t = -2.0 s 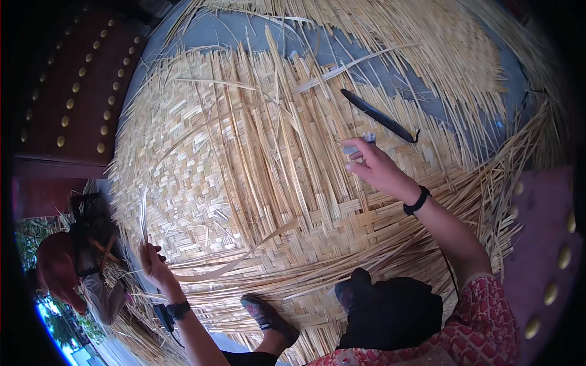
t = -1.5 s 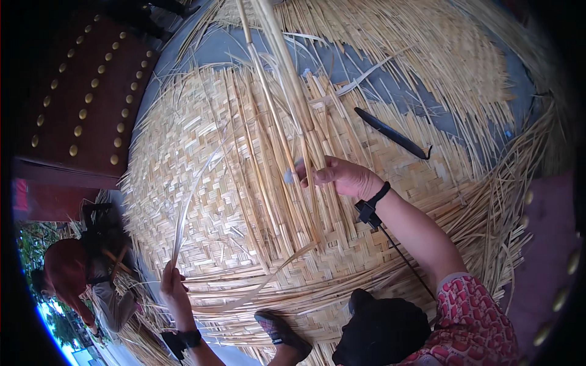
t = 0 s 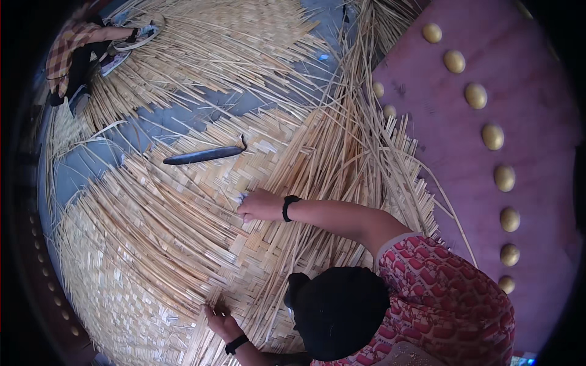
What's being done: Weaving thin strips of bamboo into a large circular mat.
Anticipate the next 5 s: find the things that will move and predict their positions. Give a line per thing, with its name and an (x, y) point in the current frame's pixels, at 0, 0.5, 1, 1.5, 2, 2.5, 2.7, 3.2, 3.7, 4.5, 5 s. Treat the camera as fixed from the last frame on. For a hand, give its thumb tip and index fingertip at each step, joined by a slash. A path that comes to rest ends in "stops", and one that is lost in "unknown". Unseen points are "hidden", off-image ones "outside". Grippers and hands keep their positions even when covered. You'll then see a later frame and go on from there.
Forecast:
long flat bamboo strip: (229, 261) (221, 274) hidden hidden hidden hidden hidden hidden hidden hidden hidden
long flat bamboo strip: hidden hidden (189, 262) (171, 249) (121, 256) outside (159, 353) (163, 307) (163, 337) outside outside
bunch of bamboo strips: (165, 215) (165, 215) (165, 215) (163, 250) (148, 270) (148, 270) (148, 270) (155, 277) (156, 266) stops
left hand: (202, 304)/(208, 301) (211, 288)/(211, 286) (181, 318)/(190, 305) (207, 288)/(197, 285) (215, 310)/(209, 308) (183, 315)/(181, 307) (189, 309)/(188, 307) (202, 315)/(197, 313) (187, 336)/(179, 332) outside unknown
right hand: (245, 223)/(246, 217) (258, 203)/(260, 199) (226, 294)/(222, 292) (221, 291)/(219, 288) (223, 290)/(220, 289) (217, 313)/(207, 314) (221, 320)/(214, 320) (204, 306)/(204, 303) (209, 307)/(204, 307) (240, 298)/(216, 287) (240, 296)/(218, 286)

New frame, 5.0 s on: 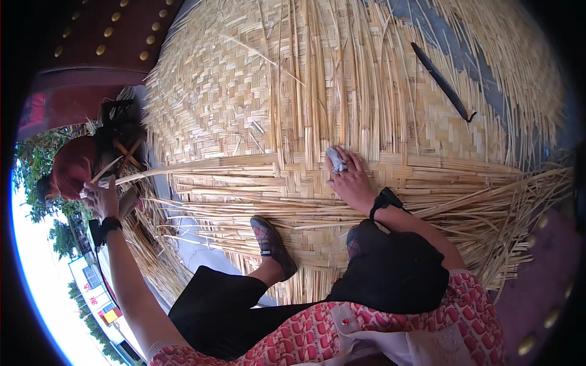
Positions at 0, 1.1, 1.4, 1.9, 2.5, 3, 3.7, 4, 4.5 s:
long flat bamboo strip: (137, 175) (225, 167) (229, 168) (233, 166) (227, 162) (228, 164) (228, 161) (235, 158) (237, 156)
bunch of bamboo strips: (316, 91) (314, 91) (322, 88) (338, 90) (318, 89) stops
left hand: (117, 171)/(98, 167) (274, 162)/(269, 160) (277, 165)/(271, 162) (275, 163)/(270, 159) (278, 157)/(270, 159) (277, 157)/(268, 159) (278, 162)/(270, 161) (282, 159)/(284, 151) (284, 166)/(283, 157)
right hand: (335, 183)/(333, 157) (312, 103)/(317, 110) (316, 114)/(324, 116) (324, 125)/(333, 127) (284, 136)/(288, 121) (300, 144)/(301, 124) (282, 151)/(282, 147) (298, 141)/(290, 133) (301, 158)/(302, 152)

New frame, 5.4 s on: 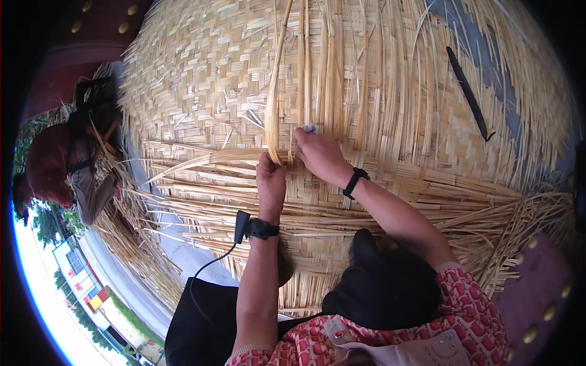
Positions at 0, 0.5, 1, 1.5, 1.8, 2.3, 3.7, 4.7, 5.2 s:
long flat bamboo strip: (229, 156) (226, 152) (217, 157) (216, 163) (227, 171) hidden hidden hidden hidden
long flat bamboo strip: hidden hidden hidden hidden hidden hidden (230, 148) (312, 124) (378, 6)
left hand: (284, 166)/(282, 158) (277, 167)/(274, 154) (264, 155)/(258, 153) (262, 157)/(258, 151) (321, 185)/(321, 176) (391, 242)/(395, 236) (310, 184)/(300, 177) (280, 104)/(281, 99) (298, 115)/(295, 115)
right hand: (301, 153)/(299, 141) (311, 159)/(304, 143) (371, 180)/(366, 158) (377, 183)/(376, 164) (381, 212)/(378, 206) (387, 218)/(384, 211) (406, 191)/(405, 191) (368, 213)/(363, 204) (348, 98)/(348, 91)

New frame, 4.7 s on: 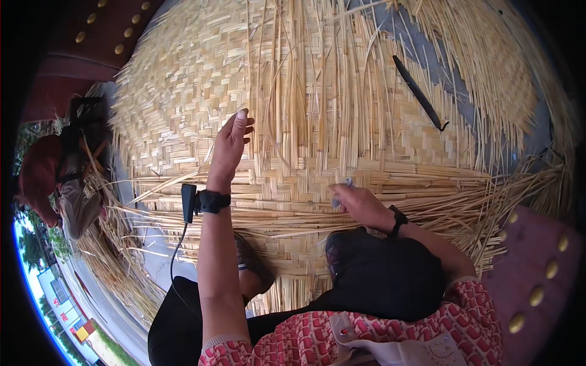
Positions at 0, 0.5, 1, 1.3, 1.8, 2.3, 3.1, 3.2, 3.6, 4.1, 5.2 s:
long flat bamboo strip: (275, 128) (328, 30) (274, 63) (242, 89) (197, 134) (178, 158) (206, 161) (204, 164) (228, 161) (254, 157) hidden
long flat bamboo strip: hidden hidden hidden hidden hidden hidden hidden hidden hidden (378, 171) (275, 79)
bunch of bamboo strips: (298, 91) (283, 82) (275, 59) (271, 61) (279, 80) (259, 81) (259, 81) (259, 81) (259, 81) (259, 81) (338, 79)
left hand: (249, 115)/(251, 114) (267, 130)/(264, 130) (261, 98)/(281, 111) (276, 106)/(285, 106) (208, 135)/(206, 131) (230, 159)/(221, 157) (227, 155)/(232, 154) (221, 159)/(226, 158) (215, 161)/(217, 161) (331, 171)/(331, 147) (307, 135)/(305, 138)
right hand: (334, 207)/(328, 200) (307, 111)/(307, 105) (320, 110)/(316, 101) (314, 127)/(309, 123) (310, 140)/(308, 131) (322, 159)/(325, 153) (339, 162)/(344, 156) (333, 163)/(339, 160) (328, 165)/(330, 161) (404, 177)/(402, 175) (317, 143)/(320, 133)

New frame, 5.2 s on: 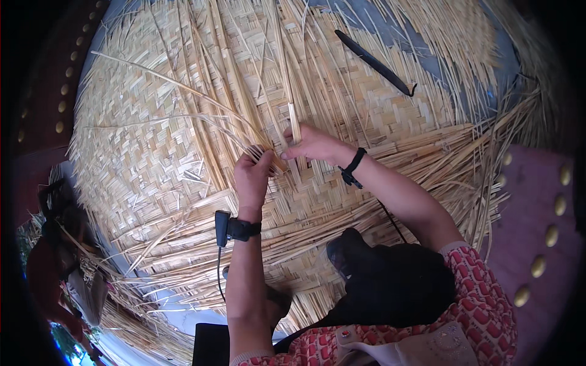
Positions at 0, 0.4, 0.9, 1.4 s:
long flat bamboo strip: (215, 103) (224, 108) (283, 76) (197, 146)
bunch of bamboo strips: (284, 78) (277, 77) (273, 85) (273, 85)
left hand: (269, 152)/(269, 155) (270, 137)/(297, 151) (299, 145)/(301, 149) (282, 165)/(295, 164)
right hand: (284, 156)/(284, 142) (292, 155)/(288, 137) (319, 140)/(310, 138) (320, 117)/(318, 106)

